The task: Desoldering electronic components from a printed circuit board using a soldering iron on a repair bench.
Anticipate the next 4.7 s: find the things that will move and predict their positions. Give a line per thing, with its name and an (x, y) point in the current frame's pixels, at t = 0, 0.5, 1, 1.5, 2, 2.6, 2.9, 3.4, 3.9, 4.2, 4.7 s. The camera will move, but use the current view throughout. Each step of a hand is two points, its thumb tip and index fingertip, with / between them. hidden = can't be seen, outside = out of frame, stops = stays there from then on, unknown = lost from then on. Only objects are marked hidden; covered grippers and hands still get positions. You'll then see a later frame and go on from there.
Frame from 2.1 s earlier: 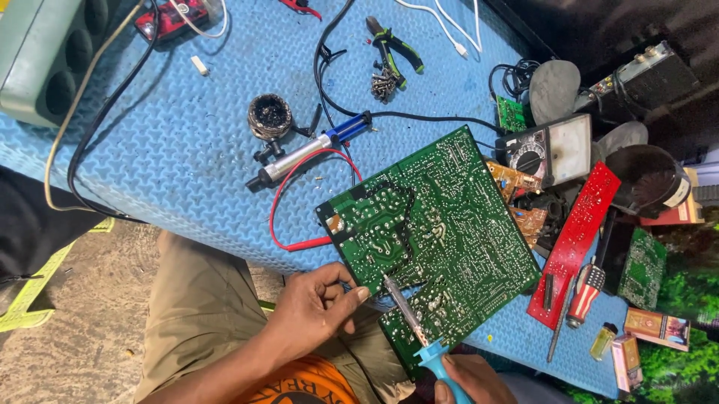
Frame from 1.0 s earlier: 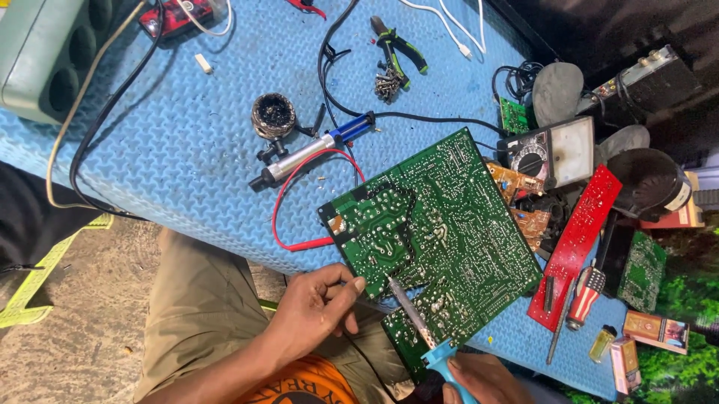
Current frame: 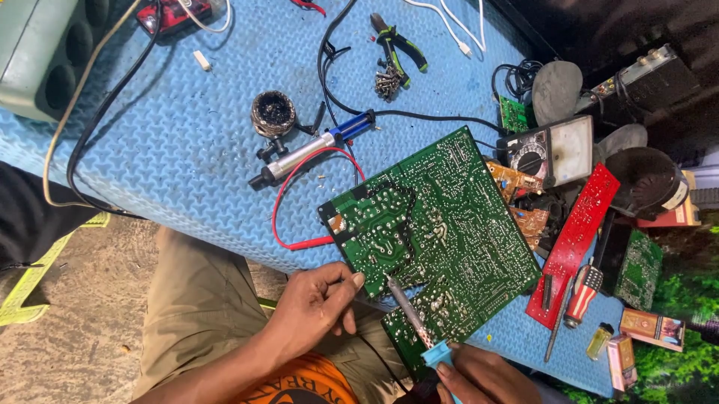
blue-handled soldering iron: (434, 350) (433, 351) (418, 356) (404, 360) (392, 363) (415, 367) (426, 363) (433, 361) stops
right hand: (439, 385)/(442, 359) (439, 388)/(441, 353) (418, 391)/(423, 370) (402, 392)/(408, 373) (388, 387)/(390, 369) (404, 351)/(397, 348) (430, 390)/(438, 389) (446, 385)/(449, 395) (442, 388)/(446, 358) (442, 389)/(443, 371) (444, 390)/(447, 361)

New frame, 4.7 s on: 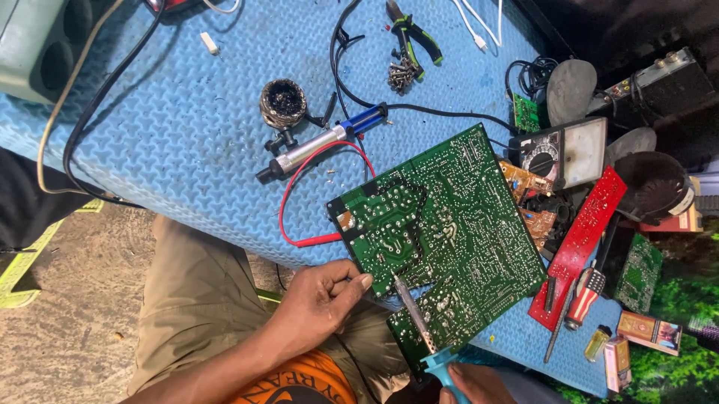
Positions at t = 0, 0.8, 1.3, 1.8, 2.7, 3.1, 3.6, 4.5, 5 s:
large green circuit board: (442, 240) (442, 241) (438, 244) (439, 243) (616, 264) (617, 263) (681, 283) (680, 268) (673, 271)
blue-handled soldering iron: (436, 357) (438, 354) (441, 346) (470, 330) (673, 339) (678, 331) outside outside outside
left hand: (370, 280)/(349, 304) (369, 278)/(354, 304) (368, 280)/(351, 307) (382, 294)/(364, 316) (615, 298)/(624, 286) (665, 298)/(669, 271) (661, 283)/(653, 261) (647, 283)/(638, 288) (652, 288)/(652, 274)
right hand: (446, 389)/(450, 360) (455, 390)/(452, 355) (456, 382)/(454, 364) (448, 365)/(447, 339) (597, 351)/(642, 353) (601, 342)/(658, 340) (695, 391)/outside (671, 397)/outside (653, 400)/(715, 389)

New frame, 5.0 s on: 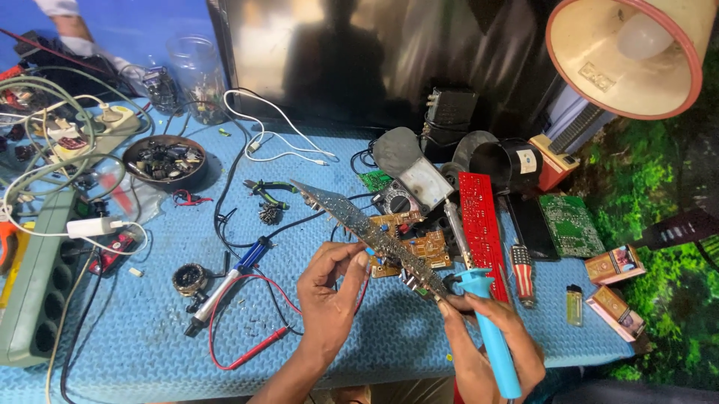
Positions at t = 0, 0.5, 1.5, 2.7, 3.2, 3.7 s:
large green circuit board: (376, 241) (362, 256) (342, 294) (362, 315) (375, 322) (370, 323)
blue-handled soldering iron: (472, 276) (435, 309) (404, 367) (462, 397) outside outside
left hand: (362, 259)/(367, 250) (339, 276)/(341, 287) (301, 343)/(302, 344) (305, 371)/(309, 380) (314, 389)/(326, 388) (325, 400)/(339, 389)
right hand: (444, 322)/(469, 290) (415, 345)/(419, 327) outside/(387, 382) (457, 397)/(447, 402) (475, 399)/outside outside

